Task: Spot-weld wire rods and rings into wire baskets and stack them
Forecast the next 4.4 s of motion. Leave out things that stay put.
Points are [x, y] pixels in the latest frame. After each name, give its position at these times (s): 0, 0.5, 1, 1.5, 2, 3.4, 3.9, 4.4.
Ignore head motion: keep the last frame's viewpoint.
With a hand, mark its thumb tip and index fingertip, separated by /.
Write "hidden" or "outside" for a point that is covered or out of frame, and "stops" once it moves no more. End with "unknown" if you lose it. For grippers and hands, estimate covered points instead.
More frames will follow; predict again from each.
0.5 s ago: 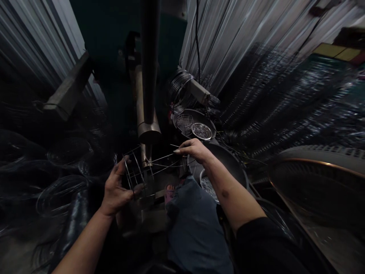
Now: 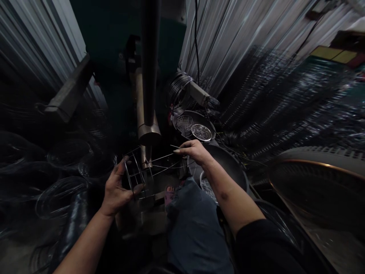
right hand: [174, 152]/[178, 153] [174, 151]/[178, 153] [175, 150]/[178, 151] [175, 149]/[178, 151] [175, 152]/[177, 151] [181, 155]/[181, 155] [196, 165]/[193, 160] [170, 163]/[171, 162]

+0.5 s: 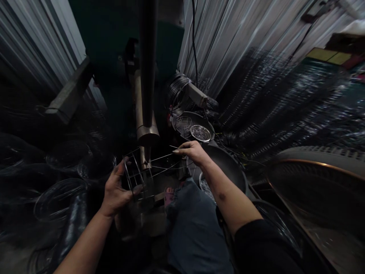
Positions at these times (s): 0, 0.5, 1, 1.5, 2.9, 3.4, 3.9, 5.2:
wire basket with loop handles: [142, 174] [143, 173] [143, 173] [142, 173] [143, 173] [143, 174] [141, 174] [141, 166]
right hand: [173, 152]/[177, 154] [174, 150]/[177, 152] [174, 150]/[177, 152] [174, 153]/[176, 152] [181, 156]/[180, 156] [195, 165]/[193, 161] [169, 164]/[170, 162] [159, 155]/[162, 155]

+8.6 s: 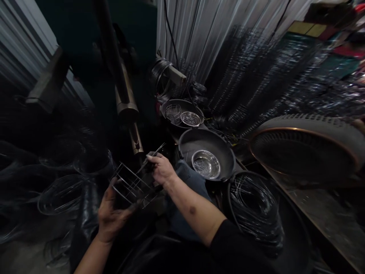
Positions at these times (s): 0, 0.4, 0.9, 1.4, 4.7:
wire basket with loop handles: [133, 184] [131, 180] [132, 174] [135, 167] [132, 152]
left hand: [136, 199]/[116, 179] [134, 194]/[113, 175] [137, 188]/[115, 169] [139, 181]/[119, 162] [139, 162]/[122, 150]
right hand: [146, 157]/[149, 155] [148, 156]/[150, 153] [151, 147]/[153, 147] [149, 141]/[152, 143] [138, 127]/[145, 131]

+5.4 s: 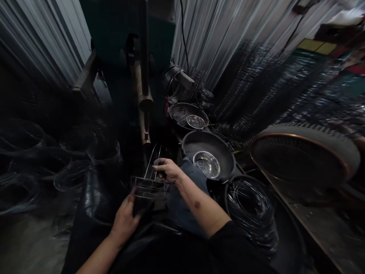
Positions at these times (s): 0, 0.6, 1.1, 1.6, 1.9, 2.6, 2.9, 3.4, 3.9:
wire basket with loop handles: [149, 185] [150, 195] [150, 196] [149, 195] [151, 193] [150, 194] [150, 195] [149, 198] [144, 208]
left hand: [142, 207]/[138, 191] [145, 227]/[143, 207] [145, 229]/[149, 207] [141, 181]/[138, 173] [152, 177]/[145, 168] [138, 172]/[137, 171] [137, 173]/[136, 173] [145, 171]/[141, 166] [136, 184]/[137, 166]
right hand: [153, 168]/[156, 165] [146, 183]/[154, 183] [145, 184]/[154, 184] [153, 171]/[155, 172] [152, 176]/[155, 173] [159, 173]/[161, 171] [161, 177]/[163, 175] [150, 185]/[152, 181] [157, 189]/[156, 185]

